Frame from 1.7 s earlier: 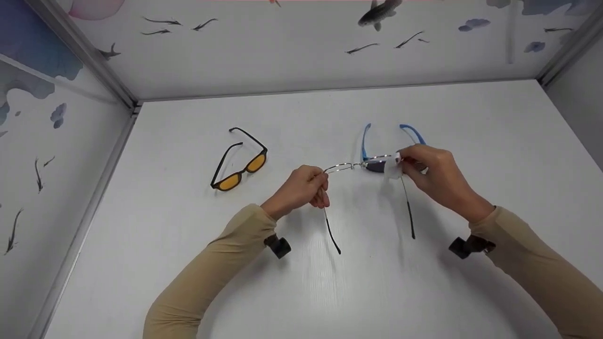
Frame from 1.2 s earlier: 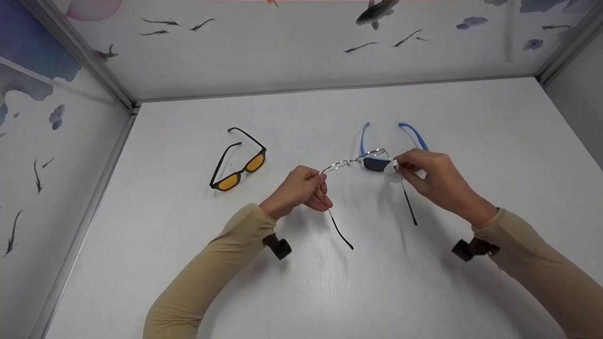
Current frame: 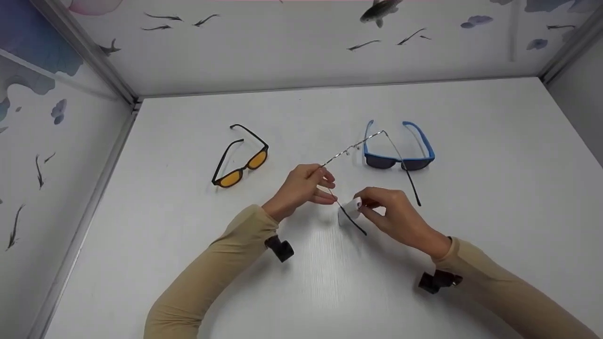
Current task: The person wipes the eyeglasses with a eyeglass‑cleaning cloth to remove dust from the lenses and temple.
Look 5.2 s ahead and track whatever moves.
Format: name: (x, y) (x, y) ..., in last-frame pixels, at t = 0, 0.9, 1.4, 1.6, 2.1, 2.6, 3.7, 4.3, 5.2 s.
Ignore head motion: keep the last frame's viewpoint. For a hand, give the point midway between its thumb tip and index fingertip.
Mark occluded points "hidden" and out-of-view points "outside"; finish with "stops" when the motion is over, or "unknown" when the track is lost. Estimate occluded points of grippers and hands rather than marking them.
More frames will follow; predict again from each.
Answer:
thin metal-framed clear eyeglasses: (353, 147) (362, 150) (348, 137) (344, 135) (358, 147) (357, 143) (340, 123) (348, 129) (344, 125)
small white cleaning cloth: (350, 210) (339, 178) (354, 198) (366, 206) (344, 186) (350, 195) (372, 205) (342, 185) (354, 196)
left hand: (334, 178) (342, 176) (331, 172) (329, 171) (343, 178) (341, 177) (334, 161) (345, 165) (337, 162)
right hand: (359, 207) (344, 177) (360, 199) (371, 206) (349, 187) (357, 195) (382, 204) (356, 181) (369, 190)

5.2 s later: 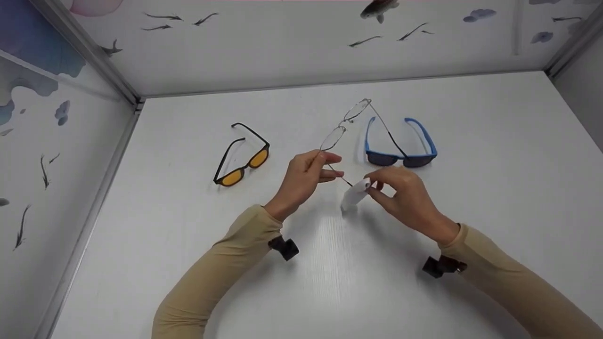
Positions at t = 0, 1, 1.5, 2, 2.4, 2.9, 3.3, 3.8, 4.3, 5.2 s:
thin metal-framed clear eyeglasses: (344, 122) (318, 105) (314, 98) (329, 131) (331, 155) (324, 158) (318, 157) stops
small white cleaning cloth: (355, 194) (399, 205) (425, 202) (430, 203) (434, 205) (434, 205) (435, 205) (445, 201) (460, 192) (476, 189)
left hand: (338, 159) (308, 144) (297, 131) (303, 146) (304, 162) (301, 169) (294, 165) (306, 155) (359, 144) (373, 155)
right hand: (370, 187) (416, 199) (439, 198) (443, 199) (447, 201) (447, 204) (450, 202) (460, 198) (477, 185) (493, 182)

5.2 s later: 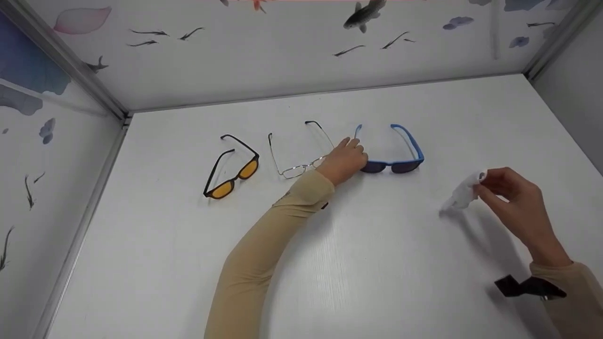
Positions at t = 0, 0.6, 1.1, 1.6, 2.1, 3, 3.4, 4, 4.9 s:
blue-framed dark sunglasses: (389, 165) (391, 168) (399, 157) (400, 148) (402, 149) (390, 150) (382, 139) (385, 148) (380, 148)
small white cleaning cloth: (463, 192) (461, 194) (455, 192) (438, 180) (407, 158) (390, 157) (367, 174) (375, 156) (378, 154)
left hand: (362, 161) (364, 171) (371, 171) (373, 170) (383, 177) (378, 187) (374, 183) (373, 191) (373, 193)
right hand: (479, 185) (476, 186) (470, 183) (449, 173) (414, 156) (396, 161) (380, 181) (387, 162) (389, 160)

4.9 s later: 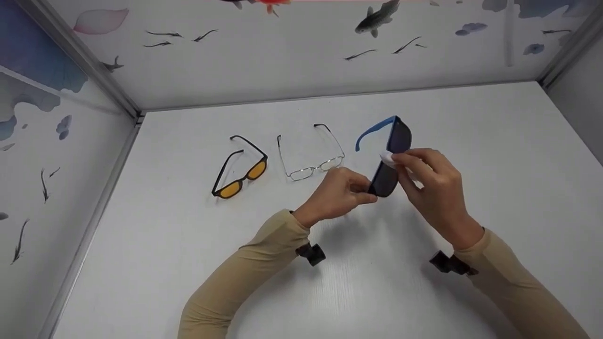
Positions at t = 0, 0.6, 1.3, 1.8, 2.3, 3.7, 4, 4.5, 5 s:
blue-framed dark sunglasses: (389, 153) (378, 150) (383, 164) (374, 165) (385, 177) (378, 181) (373, 180) (374, 184) (382, 192)
small white cleaning cloth: (387, 158) (375, 186) (372, 184) (404, 175) (415, 149) (377, 177) (395, 170) (375, 176) (403, 156)
left hand: (381, 198) (373, 195) (372, 205) (363, 206) (367, 215) (363, 218) (358, 220) (361, 221) (362, 229)
right hand: (398, 165) (385, 191) (383, 187) (415, 179) (420, 148) (393, 181) (407, 173) (389, 180) (410, 158)

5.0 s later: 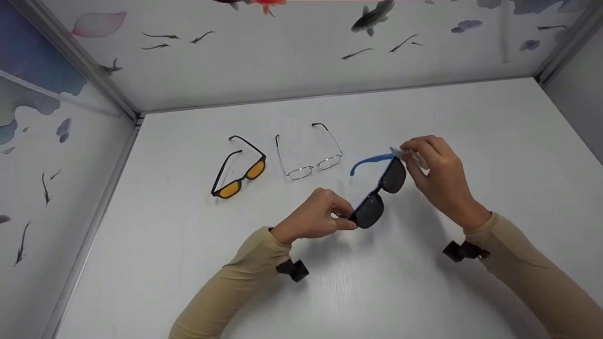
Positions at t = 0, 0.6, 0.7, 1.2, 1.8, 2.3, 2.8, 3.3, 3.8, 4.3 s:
blue-framed dark sunglasses: (379, 189) (368, 174) (366, 172) (365, 166) (371, 159) (370, 159) (368, 162) (376, 161) (371, 164) (372, 171)
small white cleaning cloth: (399, 153) (387, 179) (393, 178) (399, 182) (390, 183) (384, 176) (374, 175) (360, 173) (357, 173) (352, 185)
left hand: (360, 226) (355, 214) (352, 211) (354, 208) (358, 200) (360, 195) (356, 196) (356, 201) (355, 203) (349, 199)
right hand: (406, 156) (400, 184) (405, 182) (407, 183) (400, 186) (391, 178) (380, 177) (369, 178) (363, 177) (363, 189)

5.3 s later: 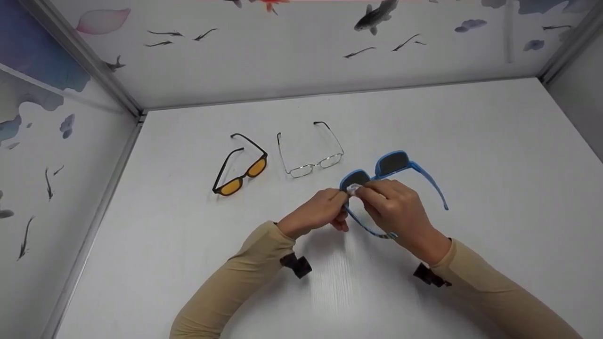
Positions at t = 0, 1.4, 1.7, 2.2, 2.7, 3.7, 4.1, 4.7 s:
blue-framed dark sunglasses: (374, 177) (373, 177) (374, 177) (377, 175) (379, 176) (374, 168) (373, 162) (349, 141)
small white cleaning cloth: (353, 189) (375, 184) (383, 170) (388, 161) (395, 159) (387, 154) (392, 148) (394, 180)
left hand: (349, 204) (351, 204) (352, 205) (357, 206) (360, 207) (357, 201) (357, 196) (341, 179)
right hand: (363, 193) (384, 184) (392, 169) (396, 160) (402, 159) (394, 154) (398, 150) (401, 181)

